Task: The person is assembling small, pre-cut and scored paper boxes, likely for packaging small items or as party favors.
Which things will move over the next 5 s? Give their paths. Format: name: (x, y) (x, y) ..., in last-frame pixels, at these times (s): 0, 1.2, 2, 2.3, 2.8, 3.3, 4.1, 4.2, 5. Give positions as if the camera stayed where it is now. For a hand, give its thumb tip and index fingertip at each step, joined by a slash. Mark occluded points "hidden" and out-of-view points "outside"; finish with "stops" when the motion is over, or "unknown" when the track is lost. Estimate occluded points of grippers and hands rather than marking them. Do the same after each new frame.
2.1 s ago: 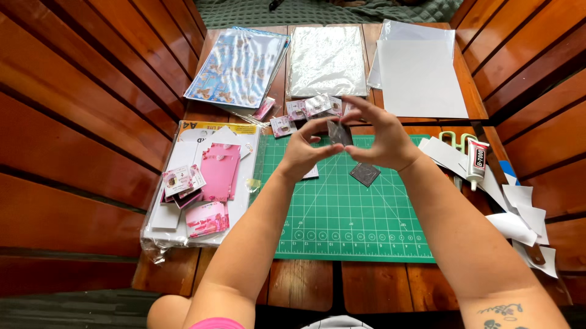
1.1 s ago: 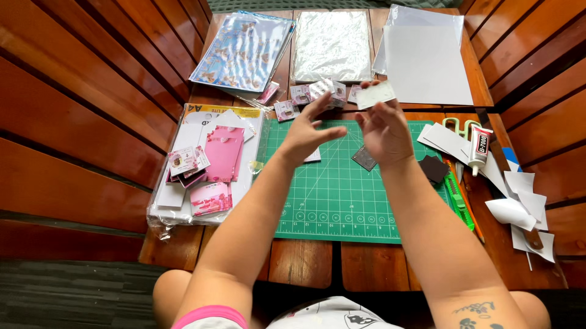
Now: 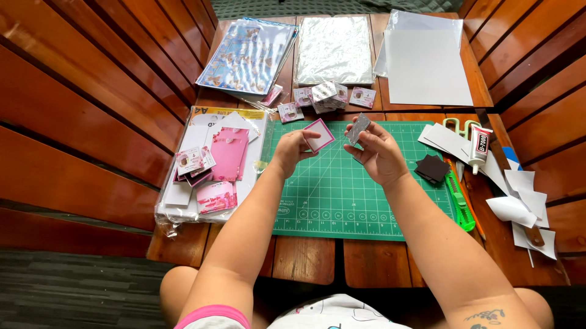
black magnet square: (358, 129) (348, 134) (350, 128) (346, 127) (343, 125) (344, 121) stops
small pink printed card: (318, 135) (338, 135) (331, 127) (328, 124) (336, 125) (339, 120) stops
left hand: (305, 143)/(319, 135) (332, 122)/(346, 112) (324, 122)/(321, 113) (324, 123)/(319, 120) (326, 122)/(332, 109) (329, 118)/(336, 105) stops
right hand: (362, 132)/(356, 119) (350, 149)/(346, 119) (346, 145)/(350, 111) (340, 143)/(345, 110) (344, 138)/(340, 110) (345, 134)/(341, 107) (344, 134)/(339, 104) stops

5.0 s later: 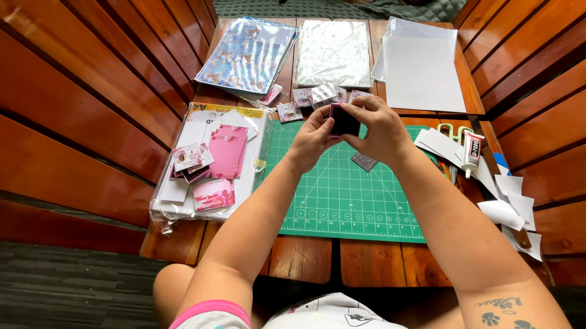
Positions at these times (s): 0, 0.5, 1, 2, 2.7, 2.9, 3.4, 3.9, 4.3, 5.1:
black magnet square: (344, 121) (344, 121) (344, 121) (344, 120) (347, 123) (348, 126) (348, 128) (342, 116) (346, 120) (349, 135)
small pink printed card: (342, 121) (343, 121) (343, 121) (344, 120) (347, 123) (348, 126) (348, 128) (342, 116) (346, 120) (349, 135)
left hand: (333, 118)/(338, 105) (333, 120)/(336, 105) (333, 120)/(336, 107) (331, 118)/(335, 104) (346, 116)/(342, 110) (350, 120)/(344, 109) (342, 114)/(342, 112) (355, 131)/(345, 120) (348, 130)/(342, 115) (345, 121)/(344, 120)
right hand: (344, 135)/(341, 105) (343, 134)/(340, 104) (340, 135)/(346, 90) (338, 140)/(360, 82) (355, 122)/(358, 116) (357, 115)/(357, 113) (355, 113)/(353, 115) (349, 126)/(351, 123) (354, 131)/(354, 128) (356, 117)/(352, 120)

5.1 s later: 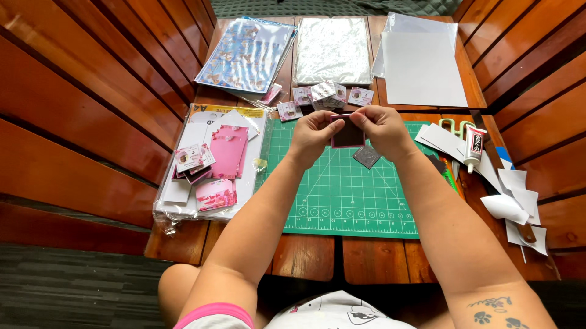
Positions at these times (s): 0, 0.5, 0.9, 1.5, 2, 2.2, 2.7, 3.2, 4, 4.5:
black magnet square: (348, 132) (343, 130) (346, 128) (342, 120) (349, 128) (347, 123) (344, 119) (341, 130) (223, 120) hidden
small pink printed card: (348, 132) (343, 130) (346, 128) (342, 120) (349, 128) (347, 123) (344, 119) (341, 129) (223, 118) (209, 135)
left hand: (343, 118)/(342, 117) (338, 118)/(336, 115) (338, 115)/(337, 115) (347, 125)/(338, 110) (345, 120)/(344, 116) (360, 143)/(346, 109) (340, 116)/(338, 120) (343, 119)/(338, 114) (213, 115)/(215, 115) (213, 141)/(207, 145)
right hand: (354, 113)/(350, 116) (345, 137)/(344, 111) (351, 118)/(350, 115) (354, 124)/(351, 124) (349, 116)/(351, 113) (351, 106)/(352, 108) (345, 129)/(351, 110) (348, 118)/(350, 119) (354, 116)/(345, 123) (394, 126)/(388, 129)

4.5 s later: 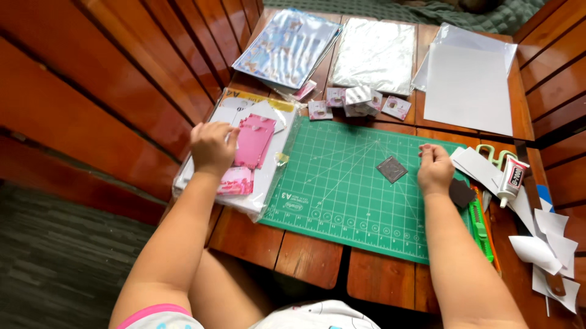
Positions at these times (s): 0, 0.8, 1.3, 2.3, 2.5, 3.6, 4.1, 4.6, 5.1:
small pink printed card: (238, 124) (216, 143) stops
black magnet square: (392, 169) (392, 169) (394, 170) (393, 161) (399, 149) (396, 145) (395, 144) (394, 144) (369, 151)
small pink printed card: (358, 95) (376, 92) (360, 142) (343, 177) (343, 177) (343, 177) (348, 178) (352, 153) (372, 158)
left hand: (241, 130)/(234, 133) (364, 110)/(370, 81) (354, 163)/(351, 129) (387, 178)/(395, 150) (402, 171)/(404, 137) (379, 174)/(372, 128) (339, 188)/(334, 170) (338, 149)/(346, 141) (353, 136)/(367, 136)
right hand: (428, 146)/(422, 148) (407, 161)/(418, 150) (393, 186)/(402, 157) (395, 181)/(418, 130) (388, 183)/(411, 134) (383, 167)/(405, 130) (384, 165)/(406, 132) (385, 166)/(404, 131) (370, 170)/(372, 137)

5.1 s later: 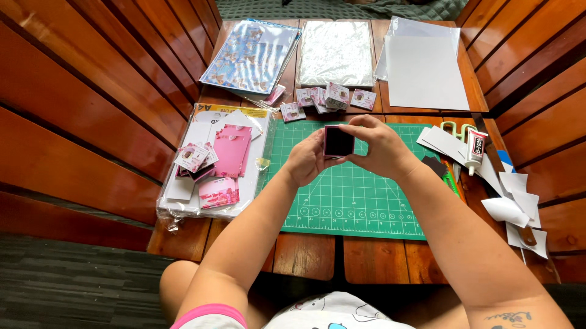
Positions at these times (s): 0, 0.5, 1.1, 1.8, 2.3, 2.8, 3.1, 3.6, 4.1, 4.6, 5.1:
left hand: (323, 130)/(336, 128) (324, 126)/(336, 122) (323, 123)/(337, 120) (327, 124)/(338, 120) (325, 125)/(337, 120) (324, 126)/(336, 121) (330, 131)/(338, 122) (330, 129)/(335, 123) (329, 129)/(332, 125) (333, 128)/(337, 121) (346, 130)/(342, 128)
right hand: (343, 159)/(340, 127) (345, 155)/(345, 108) (346, 153)/(346, 105) (346, 151)/(347, 101) (344, 149)/(349, 98) (344, 150)/(347, 98) (345, 149)/(345, 99) (346, 148)/(346, 99) (344, 148)/(344, 104) (353, 126)/(356, 112) (349, 135)/(351, 131)

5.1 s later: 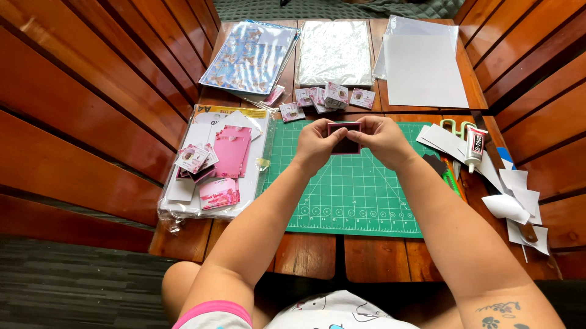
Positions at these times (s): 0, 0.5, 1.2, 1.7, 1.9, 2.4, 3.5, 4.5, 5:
black magnet square: (344, 138) (349, 125) (349, 134) (351, 133) (350, 136) (344, 127) (347, 129) stops
small pink printed card: (344, 138) (349, 125) (349, 134) (351, 133) (350, 136) (344, 127) (347, 129) stops
left hand: (346, 128)/(342, 127) (352, 138)/(344, 135) (352, 132)/(345, 130) (357, 133)/(350, 121) (353, 132)/(348, 126) (344, 123)/(337, 117) stops
right hand: (349, 133)/(350, 129) (349, 134)/(354, 132) (346, 142)/(353, 141) (347, 127)/(350, 125) (352, 131)/(358, 129) (349, 131)/(353, 128) (358, 123)/(354, 126) (350, 130)/(351, 126) (354, 118)/(352, 127)

